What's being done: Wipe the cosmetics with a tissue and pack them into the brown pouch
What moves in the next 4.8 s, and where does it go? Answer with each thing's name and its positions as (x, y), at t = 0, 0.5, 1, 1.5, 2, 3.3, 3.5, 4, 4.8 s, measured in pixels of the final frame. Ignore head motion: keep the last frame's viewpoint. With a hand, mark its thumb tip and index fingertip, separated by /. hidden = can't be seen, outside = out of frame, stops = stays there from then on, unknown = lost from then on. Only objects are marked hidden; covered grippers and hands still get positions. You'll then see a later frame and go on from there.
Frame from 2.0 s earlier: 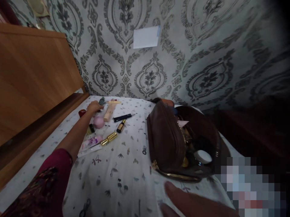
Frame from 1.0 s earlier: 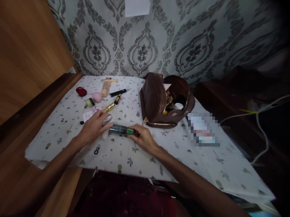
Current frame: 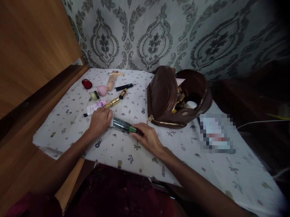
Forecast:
clear bottle with green cap: (124, 126) (118, 127) (122, 129) (120, 127) (118, 124) (128, 125) (125, 123) (129, 120) (133, 117)
white tissue: (111, 122) (110, 125) (108, 128) (110, 120) hidden (122, 118) (113, 116) (126, 112) (127, 117)
left hand: (111, 112)/(111, 115) (133, 130)/(129, 127) (112, 117)/(109, 122) (111, 111)/(108, 117) (129, 128)/(130, 121) (122, 122)/(124, 113) (114, 113)/(114, 114) (120, 120)/(125, 111) (123, 120)/(130, 112)
right hand: (131, 132)/(130, 127) (133, 135)/(134, 133) (131, 135)/(132, 134) (130, 134)/(129, 129) (133, 130)/(131, 127) (133, 130)/(133, 131) (131, 133)/(133, 132) (135, 129)/(134, 123) (138, 123)/(137, 119)

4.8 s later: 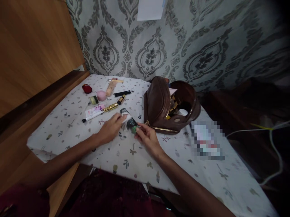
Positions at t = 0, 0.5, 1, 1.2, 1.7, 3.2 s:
clear bottle with green cap: (130, 121) (131, 119) (132, 114) (128, 118) (151, 121) (173, 89)
white tissue: (124, 121) (124, 112) (125, 124) (115, 119) (123, 114) hidden
left hand: (121, 124)/(127, 117) (122, 115)/(125, 107) (127, 122)/(128, 113) (120, 110)/(120, 109) (130, 112)/(129, 108) (171, 108)/(181, 101)
right hand: (135, 127)/(134, 124) (135, 125)/(136, 124) (140, 125)/(138, 127) (138, 129)/(136, 133) (166, 125)/(160, 118) (171, 90)/(173, 90)

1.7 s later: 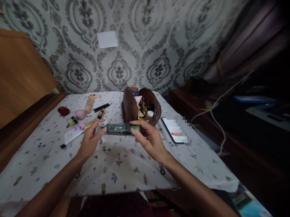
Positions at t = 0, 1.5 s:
clear bottle with green cap: (121, 129) (137, 98)
left hand: (105, 126)/(105, 122) (137, 113)/(143, 106)
right hand: (132, 129)/(129, 124) (135, 99)/(137, 98)

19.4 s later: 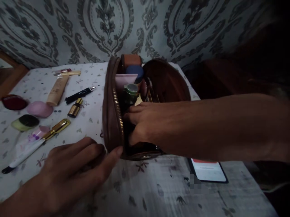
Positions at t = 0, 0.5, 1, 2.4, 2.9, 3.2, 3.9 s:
white tissue: hidden (76, 199) (43, 156) (48, 191) (46, 171) (38, 177) (39, 157)
pink and white cosmetic tube: (32, 139) (32, 139) (37, 135) (54, 182) (55, 173) (50, 174) (54, 167)
left hand: (101, 165)/(127, 150) (73, 177)/(90, 161) (34, 140)/(39, 134) (40, 167)/(52, 164) (45, 168)/(39, 140) (29, 167)/(37, 150) (29, 181)/(46, 143)

